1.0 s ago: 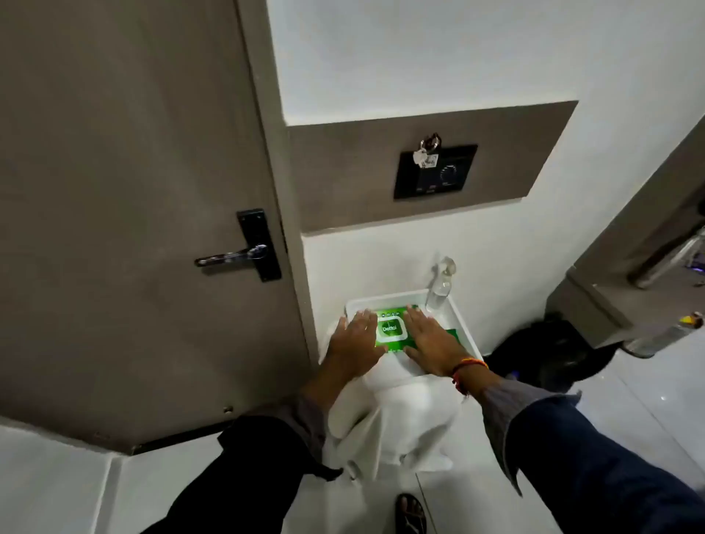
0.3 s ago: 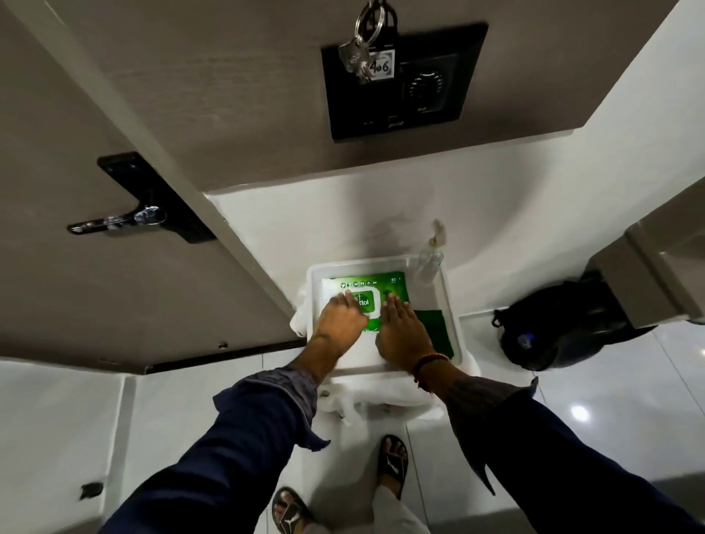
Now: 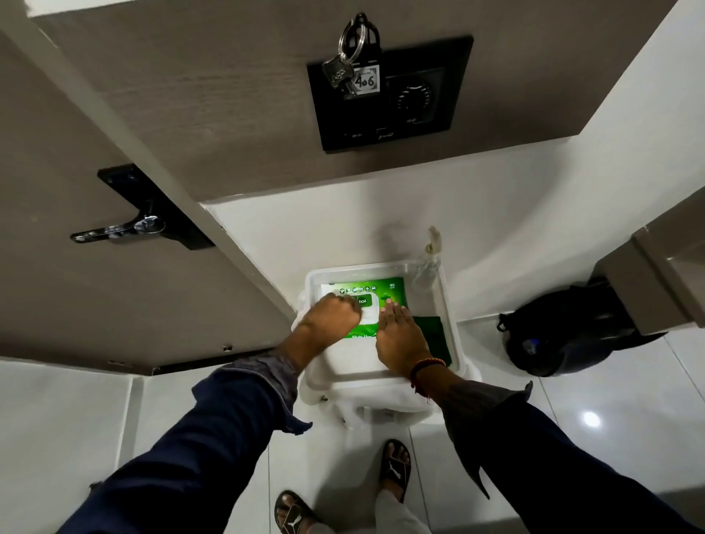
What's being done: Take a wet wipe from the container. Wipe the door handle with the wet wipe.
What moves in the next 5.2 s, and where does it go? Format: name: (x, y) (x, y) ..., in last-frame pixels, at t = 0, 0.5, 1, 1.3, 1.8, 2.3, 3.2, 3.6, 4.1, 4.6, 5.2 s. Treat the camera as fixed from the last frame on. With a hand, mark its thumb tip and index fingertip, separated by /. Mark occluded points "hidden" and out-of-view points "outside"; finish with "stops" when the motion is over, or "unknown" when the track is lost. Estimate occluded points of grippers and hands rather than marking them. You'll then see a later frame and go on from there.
white wet wipe: hidden (356, 312) (377, 334) (355, 326) (221, 283) (98, 280) (101, 305) (81, 242) (73, 245) (119, 235) (86, 226)
flip lid of green Dettol wipes pack: (359, 305) (359, 287) (359, 309) stops
left hand: (336, 332)/(339, 326) (355, 277)/(350, 287) (338, 318)/(346, 314) (337, 320)/(345, 303) (197, 285)/(195, 272) (95, 273)/(96, 281) (52, 282)/(50, 283) (23, 234)/(31, 216) (110, 252)/(88, 233) (172, 251)/(124, 221) (97, 209)/(101, 227)
right hand: (391, 358)/(396, 330) (383, 316)/(379, 311) (391, 340)/(383, 340) (376, 325)/(370, 324) (256, 299)/(237, 303) (143, 291)/(110, 296) (131, 270)/(129, 278) (92, 213)/(100, 217) (80, 195)/(57, 142) (124, 134)/(87, 45) (125, 138)/(96, 53)

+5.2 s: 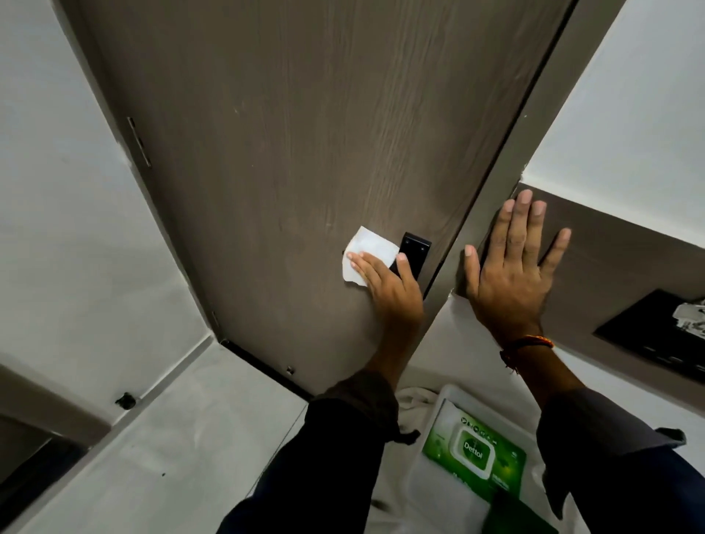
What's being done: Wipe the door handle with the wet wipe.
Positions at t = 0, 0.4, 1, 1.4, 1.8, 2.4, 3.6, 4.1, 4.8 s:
white wet wipe: (369, 255) (369, 253) (407, 267) (403, 267) (400, 270) (408, 282) (357, 257) (384, 267) (478, 425)
left hand: (394, 255)/(368, 258) (393, 254)/(369, 254) (440, 301)/(411, 271) (394, 303)/(420, 278) (374, 301)/(404, 281) (400, 316)/(415, 287) (365, 289)/(354, 251) (376, 291)/(383, 264) (446, 402)/(483, 405)
right hand: (475, 243)/(518, 204) (472, 242)/(516, 203) (478, 242)/(518, 205) (473, 248)/(507, 211) (474, 250)/(508, 211) (472, 251)/(506, 211) (473, 250)/(504, 211) (471, 255)/(504, 213) (490, 396)/(474, 392)

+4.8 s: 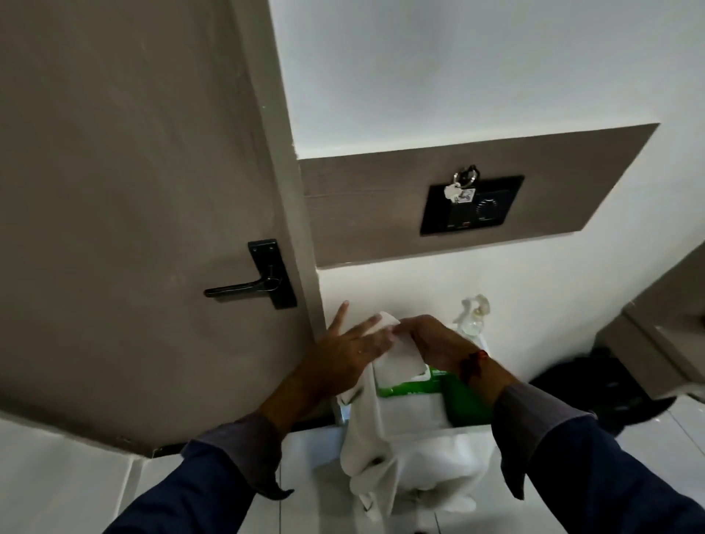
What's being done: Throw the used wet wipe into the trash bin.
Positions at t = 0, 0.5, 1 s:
white wet wipe: (397, 352) (425, 354) (422, 373)
left hand: (367, 354)/(391, 337) (413, 344)/(408, 326) (412, 376)/(411, 358)
right hand: (392, 326)/(381, 331) (433, 335)/(430, 334) (433, 370)/(434, 361)

